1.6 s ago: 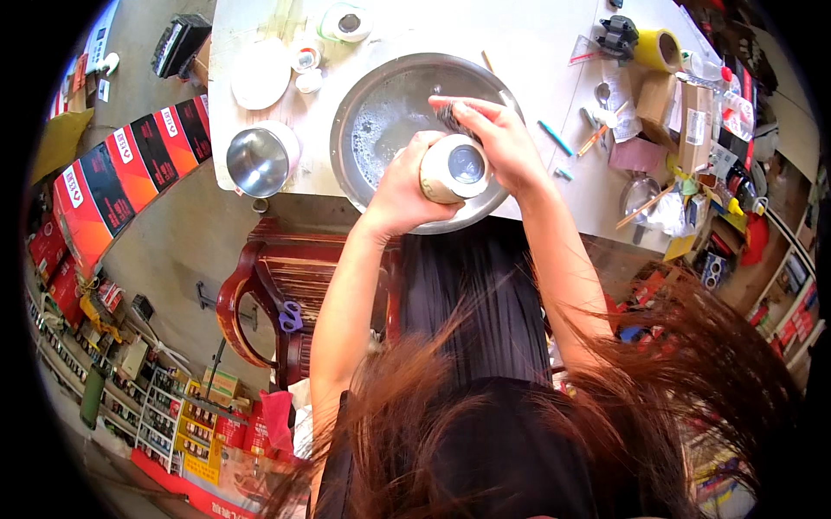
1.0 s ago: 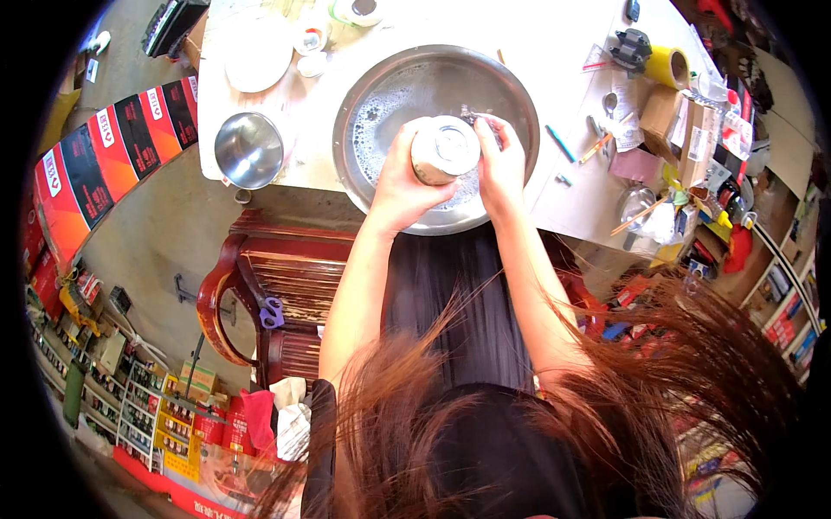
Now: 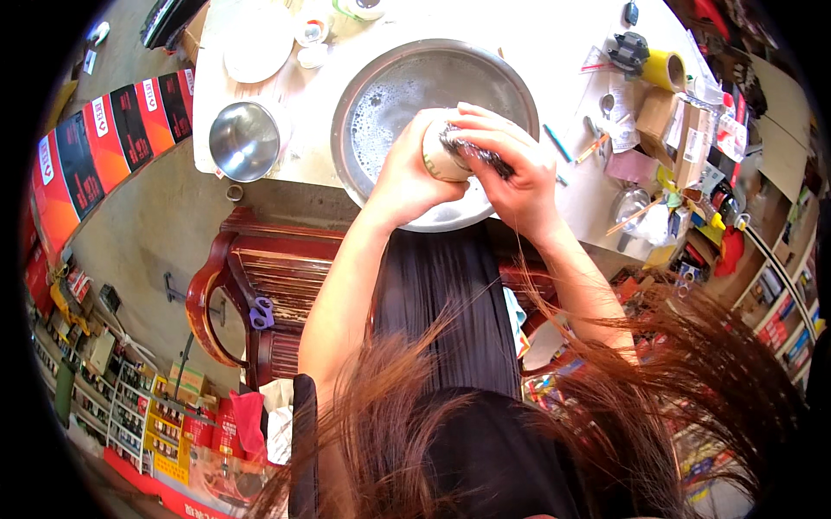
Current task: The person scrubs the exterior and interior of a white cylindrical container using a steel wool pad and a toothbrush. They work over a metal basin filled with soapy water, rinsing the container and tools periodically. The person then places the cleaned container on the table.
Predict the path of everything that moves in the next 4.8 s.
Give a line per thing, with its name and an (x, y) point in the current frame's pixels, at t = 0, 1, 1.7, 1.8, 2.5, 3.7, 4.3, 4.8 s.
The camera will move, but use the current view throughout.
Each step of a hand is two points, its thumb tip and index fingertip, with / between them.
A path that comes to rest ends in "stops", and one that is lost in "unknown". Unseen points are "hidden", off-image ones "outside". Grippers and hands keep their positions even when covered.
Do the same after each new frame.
white thermos bottle: (444, 151) (459, 167) (450, 162) (450, 162) (439, 166) (433, 170) (450, 160) (434, 150)
steel wool pad: (475, 151) (486, 144) (473, 145) (472, 145) (456, 121) (485, 161) (463, 166) (472, 171)
left hand: (464, 183)/(454, 120) (474, 192)/(465, 131) (467, 193)/(452, 130) (468, 195)/(453, 132) (453, 194)/(429, 128) (458, 194)/(458, 147) (469, 192)/(452, 134) (455, 178)/(419, 126)
right hand: (464, 150)/(460, 131) (478, 147)/(469, 128) (476, 157)/(468, 139) (476, 154)/(469, 136) (449, 128)/(456, 117) (485, 166)/(481, 156) (482, 183)/(471, 170) (457, 128)/(462, 113)

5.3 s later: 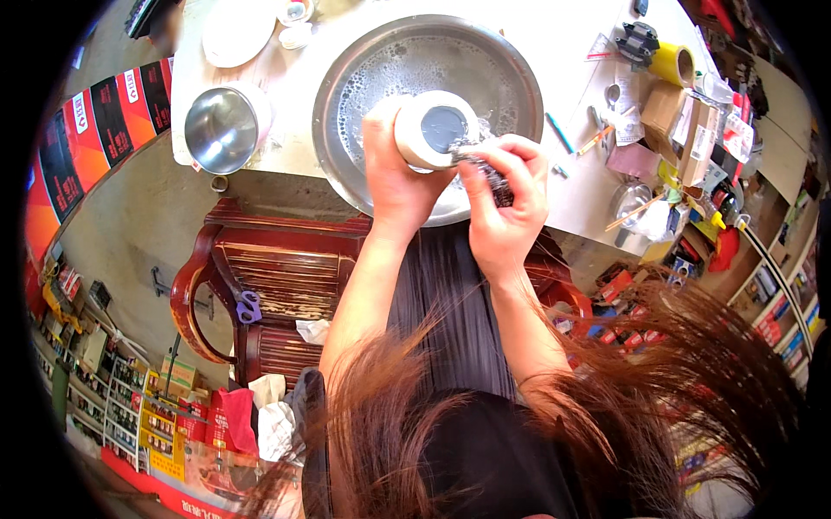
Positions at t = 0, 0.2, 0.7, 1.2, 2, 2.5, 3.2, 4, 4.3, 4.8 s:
white thermos bottle: (432, 131) (434, 132) (446, 142) (458, 150) (451, 152) (431, 165) (438, 153) (392, 162) (353, 167) (378, 165)
steel wool pad: (482, 169) (470, 174) (481, 187) (490, 190) (474, 180) (464, 117) (474, 189) (517, 144) (520, 132) (536, 164)
left hand: (456, 151)/(411, 101) (456, 153)/(413, 103) (467, 170)/(435, 109) (482, 194)/(449, 119) (479, 199)/(448, 122) (455, 202)/(424, 130) (464, 184)/(435, 126) (435, 194)/(389, 137) (305, 193)/(311, 151) (320, 185)/(350, 157)
right hand: (459, 168)/(470, 150) (442, 178)/(448, 154) (462, 196)/(461, 162) (477, 196)/(484, 177) (482, 200)/(482, 181) (452, 117)/(463, 106) (446, 171)/(451, 157) (519, 152)/(524, 124) (519, 138)/(518, 123) (546, 164)/(543, 162)

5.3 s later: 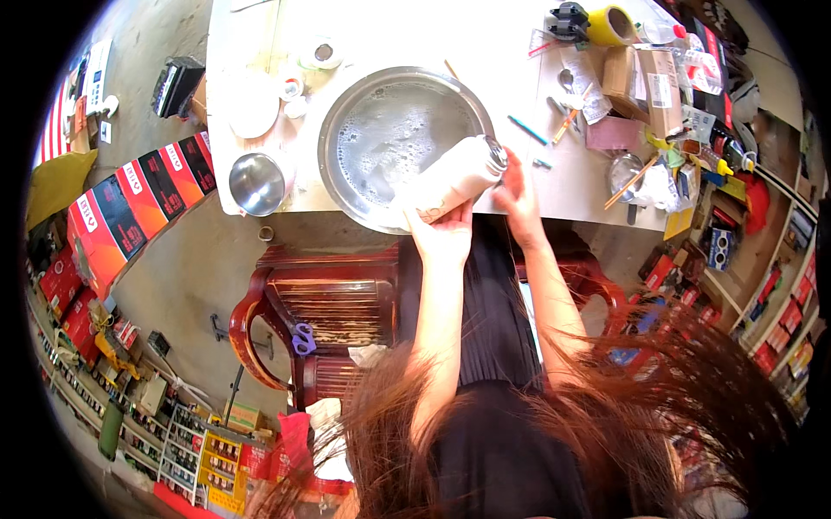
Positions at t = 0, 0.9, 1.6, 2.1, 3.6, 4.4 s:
white thermos bottle: (453, 179) (522, 98) (517, 111) (459, 202) (412, 206) (402, 214)
steel wool pad: (515, 170) (513, 187) (513, 187) hidden (520, 185) (479, 238)
left hand: (407, 194)/(434, 180) (363, 205)/(343, 200) (355, 211)/(324, 207) (461, 200)/(425, 142) (439, 224)/(419, 198) (414, 225)/(385, 187)
right hand: (488, 185)/(504, 148) (499, 106)/(537, 80) (507, 122)/(539, 89) (448, 226)/(482, 157) (512, 193)/(520, 184) (475, 242)/(483, 226)

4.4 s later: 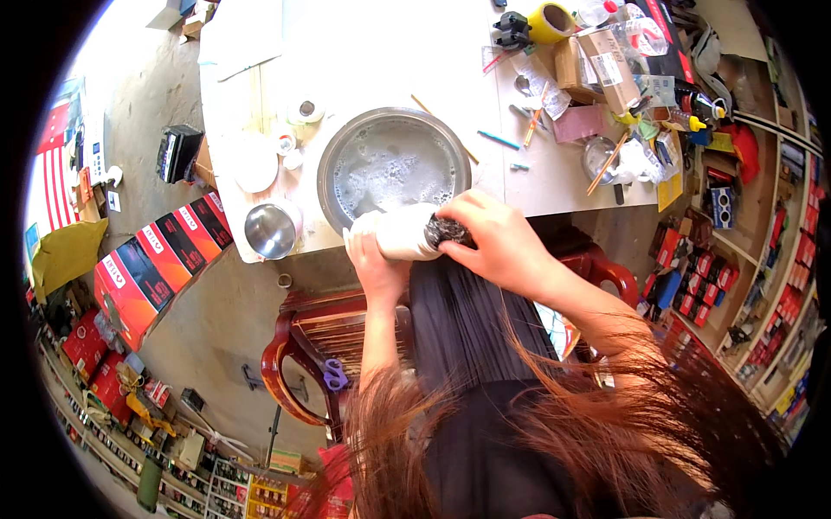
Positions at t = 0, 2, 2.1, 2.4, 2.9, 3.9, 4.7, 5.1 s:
white thermos bottle: (396, 234) (398, 231) (399, 230) (413, 227) (390, 223) (385, 200) (359, 199) (343, 204)
long wooden chopstick: (445, 127) (529, 282) (520, 334) outside (438, 317) hidden hidden hidden
left hand: (409, 242)/(377, 213) (424, 231)/(380, 202) (427, 231)/(382, 202) (434, 232)/(385, 202) (424, 226)/(365, 197) (427, 207)/(372, 174) (405, 206)/(347, 172) (393, 215)/(336, 184)
right hand: (453, 241)/(456, 226) (661, 289)/(610, 275) (643, 301)/(599, 285) (522, 371)/(563, 355) (440, 261)/(438, 247) (438, 235)/(440, 226) (423, 240)/(425, 232) (390, 246)/(394, 236)

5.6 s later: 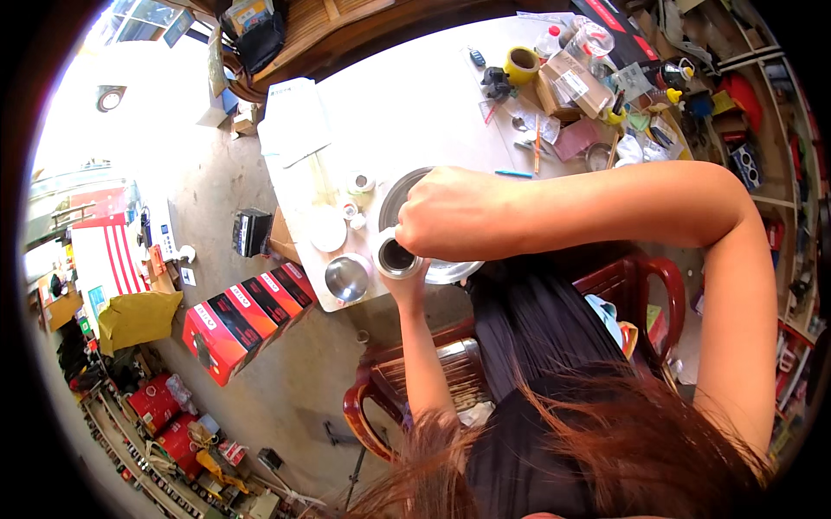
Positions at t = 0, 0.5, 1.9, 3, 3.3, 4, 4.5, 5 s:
white thermos bottle: (396, 253) (393, 255) (415, 243) (436, 248) (434, 247) (422, 246) (402, 240) (407, 245)
long wooden chopstick: hidden hidden hidden hidden hidden (449, 230) (466, 221) (503, 169)
left hand: (432, 250)/(388, 234) (427, 250)/(391, 235) (435, 258)/(404, 236) (448, 264)/(421, 238) (446, 263)/(418, 238) (428, 261)/(400, 243) (404, 259)/(382, 236) (403, 268)/(385, 238)
right hand: (438, 238)/(439, 230) (435, 252)/(435, 244) (448, 251)/(448, 246) (462, 249)/(467, 248) (451, 241)/(456, 240) (451, 223)/(453, 229) (502, 205)/(495, 218) (525, 176)/(519, 174)

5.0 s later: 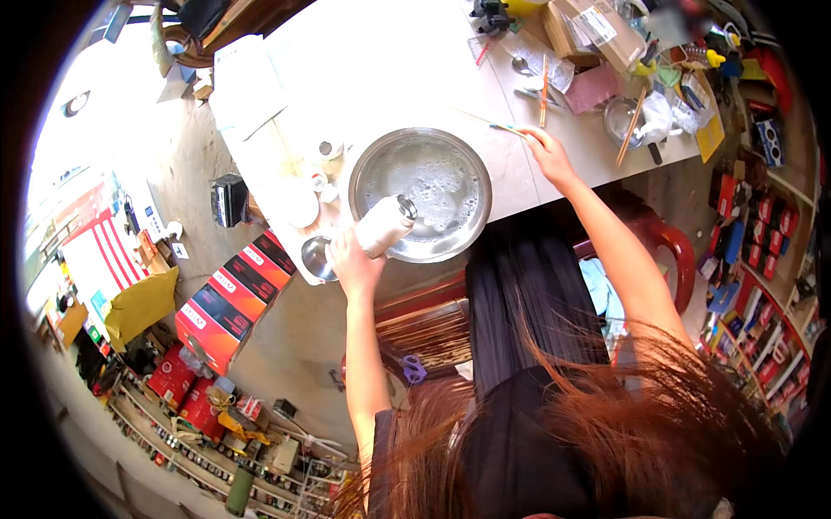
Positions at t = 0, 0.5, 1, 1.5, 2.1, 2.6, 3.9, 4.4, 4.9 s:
white thermos bottle: (380, 227) (397, 227) (403, 236) (400, 240) (402, 244) (393, 234) (411, 263) (404, 261) (408, 253)
long wooden chopstick: (496, 125) (463, 134) stops
left hand: (378, 253)/(353, 223) (378, 260)/(369, 223) (384, 268)/(378, 236) (378, 269)/(376, 239) (382, 263)/(381, 229) (377, 266)/(368, 221) (427, 257)/(394, 234) (428, 265)/(389, 236) (427, 259)/(392, 230)
right hand: (524, 137)/(516, 133) (431, 200)/(426, 208) (430, 216)/(417, 231) (420, 236)/(400, 242) (418, 225)/(404, 237) (433, 202)/(413, 216) (448, 195)/(459, 188) (444, 194)/(454, 185) (449, 185)/(460, 178)

